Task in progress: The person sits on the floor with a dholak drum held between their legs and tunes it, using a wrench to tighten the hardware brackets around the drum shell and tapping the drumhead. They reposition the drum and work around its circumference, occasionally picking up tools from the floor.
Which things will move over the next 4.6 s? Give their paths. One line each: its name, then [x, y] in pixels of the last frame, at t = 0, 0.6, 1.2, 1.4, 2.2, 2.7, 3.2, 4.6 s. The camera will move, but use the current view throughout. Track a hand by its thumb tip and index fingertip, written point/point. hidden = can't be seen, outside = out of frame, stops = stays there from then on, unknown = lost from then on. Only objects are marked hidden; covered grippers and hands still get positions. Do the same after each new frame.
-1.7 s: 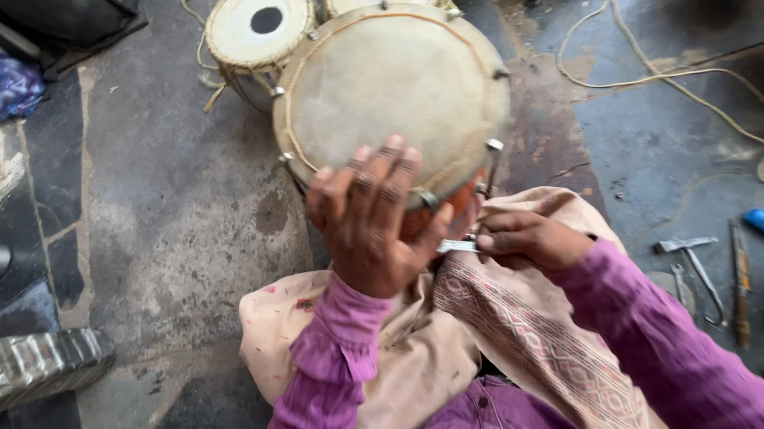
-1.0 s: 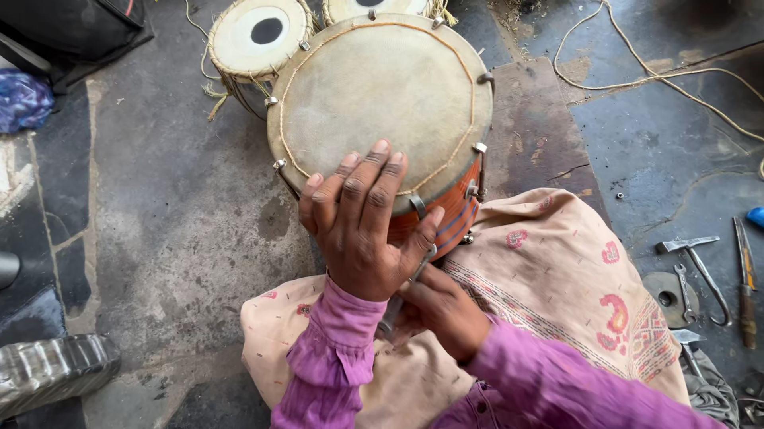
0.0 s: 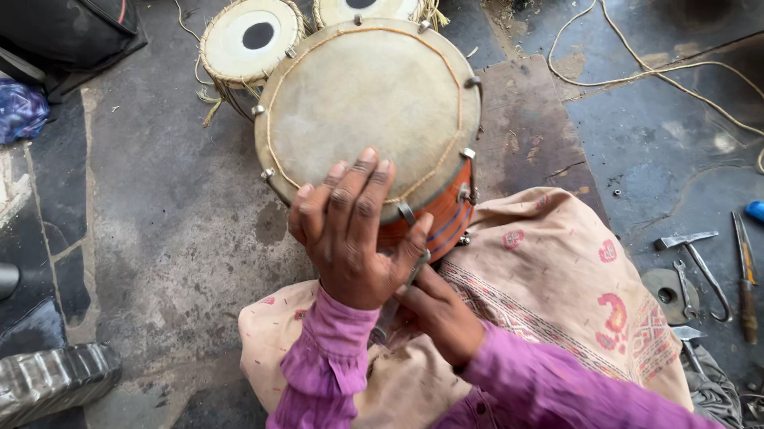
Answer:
orange dholak drum: [370, 131] [369, 137] [367, 126] [366, 138] [321, 181] [290, 206] [315, 179] [314, 170]
steel open-ended wrench: [398, 298] [473, 281] [430, 305] [454, 264] [436, 328] [427, 320] [356, 309] [404, 278]
left hand: [426, 212]/[387, 165] [425, 208]/[386, 162] [425, 208]/[387, 162] [423, 209]/[386, 166] [280, 260]/[274, 201] [310, 296]/[230, 195] [366, 261]/[327, 200] [366, 257]/[326, 204]
right hand: [405, 291]/[389, 280] [476, 303]/[471, 298] [432, 290]/[414, 283] [464, 273]/[462, 287] [445, 346]/[456, 351] [433, 343]/[422, 341] [358, 318]/[346, 313] [417, 280]/[420, 294]

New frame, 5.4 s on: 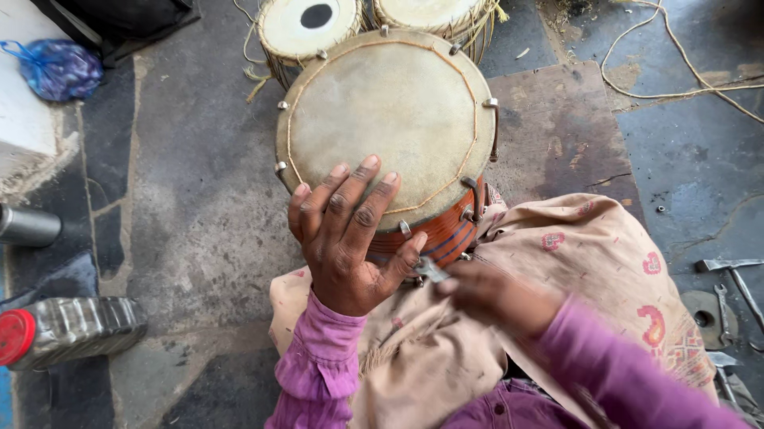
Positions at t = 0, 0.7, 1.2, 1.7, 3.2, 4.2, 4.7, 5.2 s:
steel open-ended wrench: [438, 275] [399, 289] [449, 321] [410, 307] [400, 287] [417, 275] [450, 307] [413, 271]
right hand: [452, 291]/[438, 280] [395, 301]/[387, 289] [445, 341]/[435, 313] [406, 300]/[391, 300] [387, 309]/[373, 310] [389, 294]/[370, 297] [457, 328]/[445, 329] [389, 291]/[369, 295]

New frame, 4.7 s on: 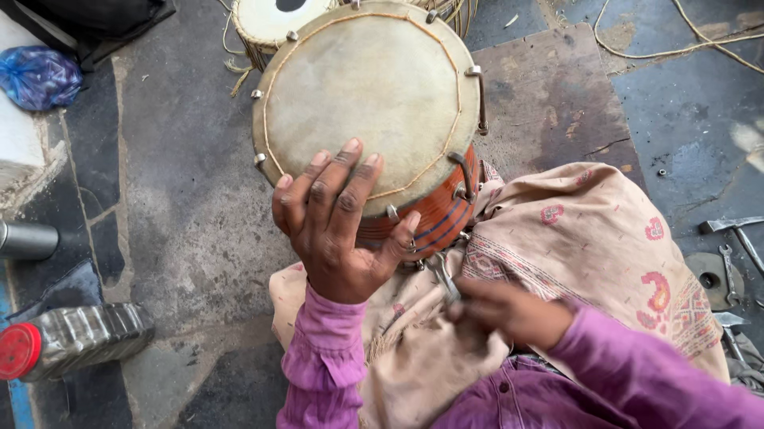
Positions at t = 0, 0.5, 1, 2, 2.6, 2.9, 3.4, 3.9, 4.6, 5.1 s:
steel open-ended wrench: [450, 287] [411, 254] [454, 281] [442, 312] [400, 298] [448, 255] [407, 257] [449, 253] [466, 309] [403, 277]
left hand: [417, 214]/[378, 163] [420, 219]/[378, 169] [418, 215]/[378, 165] [418, 215]/[378, 165] [417, 217]/[382, 171] [425, 213]/[387, 167] [422, 217]/[380, 165] [421, 211]/[385, 167] [347, 220]/[337, 162] [439, 216]/[368, 130]
right hand: [458, 308]/[446, 310] [387, 277]/[368, 282] [467, 302]/[452, 299] [441, 324]/[425, 319] [406, 292]/[391, 301] [468, 257]/[473, 279] [379, 283]/[363, 285] [453, 258]/[456, 278] [462, 323]/[455, 320] [405, 274]/[392, 265]

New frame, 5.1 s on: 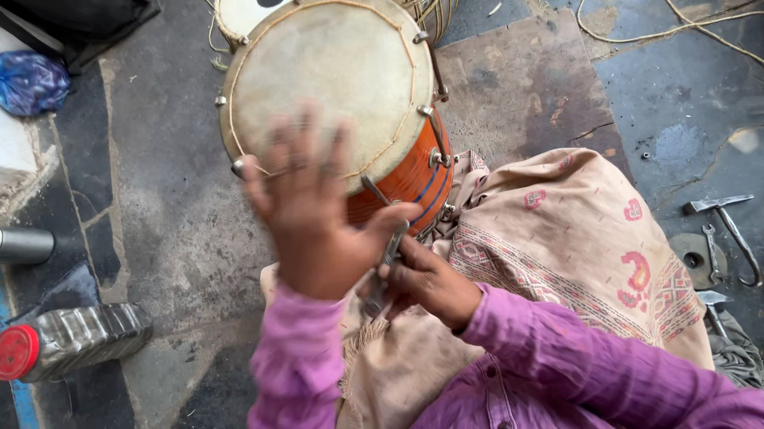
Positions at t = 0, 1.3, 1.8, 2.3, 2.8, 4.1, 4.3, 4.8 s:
orange dholak drum: [337, 117] [367, 123] [362, 114] [364, 118] [362, 112] [364, 119] [359, 121] [360, 124]
steel open-ended wrench: [384, 267] [419, 298] [469, 213] [422, 291] [402, 257] [462, 254] [475, 248] [434, 290]
left hand: [408, 203]/[333, 120] [410, 207]/[380, 143] [407, 196]/[381, 142] [414, 204]/[384, 148] [408, 206]/[392, 155] [413, 201]/[395, 211] [401, 218]/[362, 208] [394, 208]/[372, 187]
right hand: [386, 263]/[374, 255] [418, 306]/[410, 297] [491, 229]/[479, 220] [423, 300]/[417, 300] [398, 266]/[383, 268] [473, 266]/[467, 280] [484, 267]/[471, 265] [432, 291]/[431, 292]

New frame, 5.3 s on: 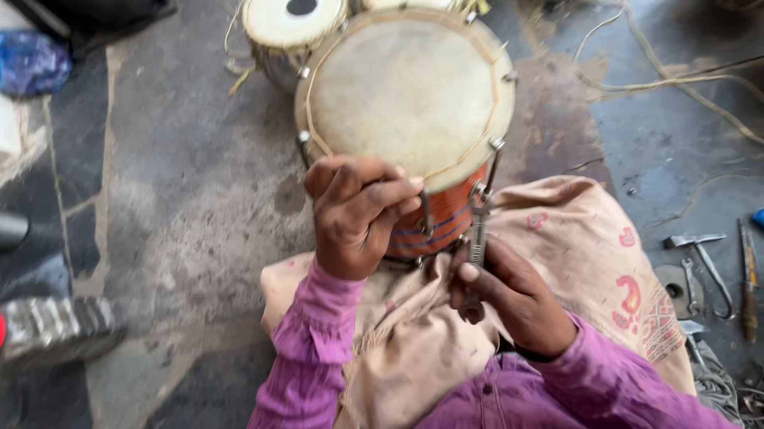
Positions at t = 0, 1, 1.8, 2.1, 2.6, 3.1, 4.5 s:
orange dholak drum: [403, 123] [405, 138] [443, 123] [442, 126] [413, 143] [440, 123] [425, 129]
steel open-ended wrench: [476, 256] [518, 188] [583, 131] [585, 140] [512, 233] [518, 198] [523, 247]
left hand: [421, 200]/[416, 184] [474, 187]/[378, 128] [535, 141]/[433, 69] [531, 151]/[428, 77] [433, 193]/[358, 135] [472, 181]/[410, 116] [445, 213]/[373, 142]
right hand: [466, 279]/[453, 281] [539, 228]/[537, 195] [578, 191]/[594, 193] [569, 187]/[588, 186] [538, 265]/[521, 252] [543, 245]/[550, 223] [544, 266]/[517, 263]

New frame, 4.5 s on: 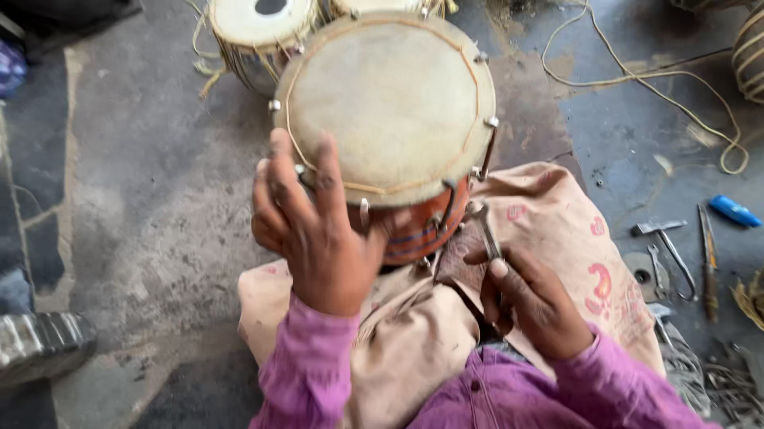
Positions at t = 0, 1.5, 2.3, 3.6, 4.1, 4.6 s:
steel open-ended wrench: [491, 242] [455, 267] [409, 255] [448, 251] [418, 255] [453, 281]
left hand: [410, 211]/[335, 142] [454, 201]/[434, 184] [443, 202]/[421, 179] [445, 201]/[424, 187] [439, 203]/[420, 188] [438, 199]/[420, 186]
right hand: [510, 260]/[486, 259] [458, 278]/[446, 272] [394, 280]/[377, 274] [476, 256]/[475, 270] [399, 283]/[387, 277] [452, 305]/[443, 300]

